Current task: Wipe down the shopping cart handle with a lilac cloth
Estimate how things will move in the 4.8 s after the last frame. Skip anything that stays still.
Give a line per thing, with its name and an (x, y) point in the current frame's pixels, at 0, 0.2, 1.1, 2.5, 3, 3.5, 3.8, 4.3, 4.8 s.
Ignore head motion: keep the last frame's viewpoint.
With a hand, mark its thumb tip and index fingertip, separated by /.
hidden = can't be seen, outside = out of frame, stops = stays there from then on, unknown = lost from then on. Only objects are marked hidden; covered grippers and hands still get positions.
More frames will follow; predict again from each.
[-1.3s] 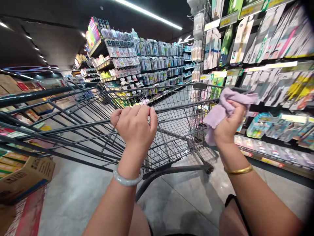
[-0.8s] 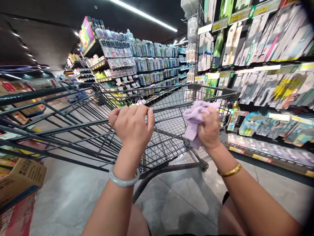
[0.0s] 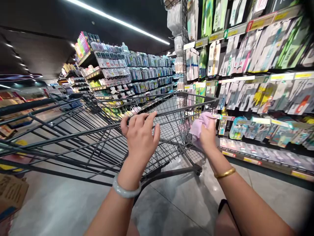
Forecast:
lilac cloth: (202, 125) (199, 133) (185, 130) (204, 130) (177, 133) (172, 144) (170, 140) (176, 137) (130, 132)
dark wire shopping cart: (130, 136) (129, 138) (129, 140) (135, 138) (120, 140) (120, 140) (120, 140) (120, 141) (121, 143)
left hand: (157, 123)/(156, 112) (156, 120)/(154, 112) (155, 121)/(153, 116) (154, 123)/(152, 115) (168, 139)/(168, 130) (175, 147)/(173, 128) (168, 141)/(166, 134) (172, 142)/(174, 139) (136, 127)/(133, 117)
right hand: (200, 124)/(202, 118) (201, 126)/(203, 120) (183, 137)/(180, 129) (203, 129)/(206, 122) (177, 141)/(172, 135) (171, 137)/(169, 134) (197, 115)/(193, 111) (176, 123)/(174, 108) (176, 125)/(173, 111)

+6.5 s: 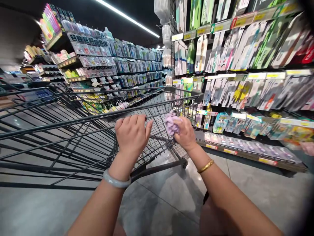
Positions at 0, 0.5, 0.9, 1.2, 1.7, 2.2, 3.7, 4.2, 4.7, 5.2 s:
lilac cloth: (172, 123) (172, 125) (170, 121) (155, 136) (148, 143) (149, 148) (154, 143) (155, 141) (156, 141) (152, 145)
dark wire shopping cart: (115, 134) (113, 136) (107, 137) (106, 135) (109, 131) (104, 132) (105, 134) (103, 134) (103, 134) (104, 130)
left hand: (152, 121)/(145, 120) (131, 118)/(128, 133) (137, 123)/(128, 134) (128, 120)/(123, 133) (114, 120)/(112, 132) (112, 120)/(111, 131) (138, 132)/(142, 120) (138, 131)/(140, 120) (135, 131)/(138, 120) (125, 129)/(122, 122)
right hand: (175, 130)/(172, 121) (175, 129)/(175, 122) (171, 127)/(169, 120) (158, 144)/(152, 144) (153, 149)/(150, 151) (145, 155)/(143, 154) (148, 151)/(146, 152) (152, 147)/(150, 147) (154, 146)/(151, 146) (149, 152)/(149, 151)

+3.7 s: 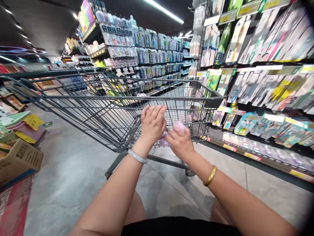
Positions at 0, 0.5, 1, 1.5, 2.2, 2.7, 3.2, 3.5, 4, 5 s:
lilac cloth: (175, 131) (176, 130) (177, 130) (174, 133) (168, 138) (175, 133) (184, 134) (183, 136) (184, 132) (185, 124)
dark wire shopping cart: (135, 117) (134, 116) (133, 116) (134, 112) (131, 115) (124, 113) (126, 114) (131, 111) (139, 108) (154, 107)
left hand: (163, 119)/(168, 108) (163, 118)/(166, 108) (160, 117)/(164, 107) (152, 114)/(150, 108) (172, 108)/(171, 101) (168, 102)/(169, 96) (176, 104)/(168, 115) (182, 108)/(173, 112) (177, 109)/(166, 117) (176, 119)/(157, 127)
right hand: (169, 138)/(167, 138) (173, 134)/(170, 134) (175, 134)/(172, 133) (170, 138)/(170, 138) (170, 138)/(166, 137) (170, 136)/(167, 137) (184, 129)/(182, 126) (181, 128)/(181, 124) (185, 127)/(184, 123) (188, 120)/(189, 113)

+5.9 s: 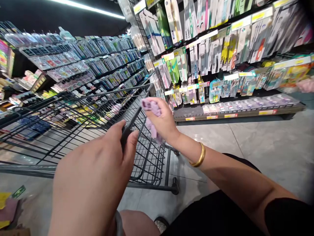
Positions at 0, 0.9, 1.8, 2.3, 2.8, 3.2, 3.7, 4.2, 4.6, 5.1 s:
lilac cloth: (152, 117) (137, 116) (160, 115) (164, 118) (166, 121) (157, 125) (151, 134) (164, 139) (167, 140) (169, 155)
dark wire shopping cart: (96, 134) (95, 135) (92, 134) (93, 136) (94, 134) (100, 136) (89, 136) (87, 142) (81, 151) (77, 149)
left hand: (133, 136)/(121, 133) (128, 137)/(121, 137) (129, 134)/(125, 126) (129, 133)/(125, 126) (130, 129)/(125, 124) (134, 122)/(128, 119) (130, 114)/(128, 117) (131, 112)/(130, 122) (132, 112)/(131, 120) (130, 112)/(130, 118)
right hand: (147, 111)/(147, 102) (144, 119)/(132, 115) (160, 106)/(155, 99) (162, 112)/(161, 106) (159, 112)/(162, 107) (155, 128)/(155, 116) (151, 139)/(148, 126) (158, 132)/(159, 128) (162, 137)/(162, 133) (160, 150)/(159, 147)

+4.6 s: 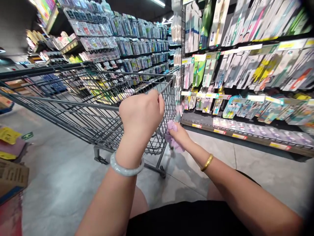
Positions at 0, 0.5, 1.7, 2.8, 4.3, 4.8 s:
lilac cloth: (172, 135) (172, 148) (169, 128) (176, 112) (171, 106) (183, 100)
dark wire shopping cart: (108, 113) (105, 110) (110, 109) (121, 108) (112, 103) (109, 107)
left hand: (160, 94)/(154, 103) (159, 94)/(153, 101) (162, 96)/(154, 99) (165, 107)/(152, 108) (169, 129)/(158, 130) (176, 124)/(161, 128)
right hand: (169, 130)/(170, 127) (165, 141)/(165, 137) (169, 123)/(169, 115) (173, 110)/(175, 101) (168, 107)/(159, 103) (179, 104)/(175, 100)

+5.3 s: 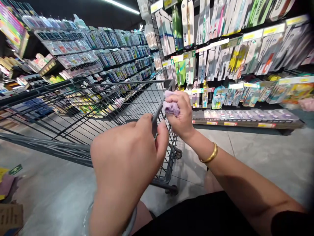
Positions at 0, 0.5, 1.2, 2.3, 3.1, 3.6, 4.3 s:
lilac cloth: (170, 106) (169, 111) (175, 115) (167, 121) (160, 126) (166, 118) (161, 123)
dark wire shopping cart: (103, 125) (111, 119) (117, 115) (127, 105) (125, 113) (125, 117) (120, 122)
left hand: (159, 124)/(148, 131) (160, 111)/(150, 120) (163, 101)/(154, 112) (148, 98)/(140, 102) (111, 122)/(113, 118) (147, 104)/(140, 104) (136, 107)/(128, 117)
right hand: (169, 111)/(166, 105) (168, 115)/(166, 108) (173, 116)/(174, 110) (165, 128)/(163, 121) (161, 130)/(156, 126) (167, 122)/(162, 117) (165, 127)/(162, 122)

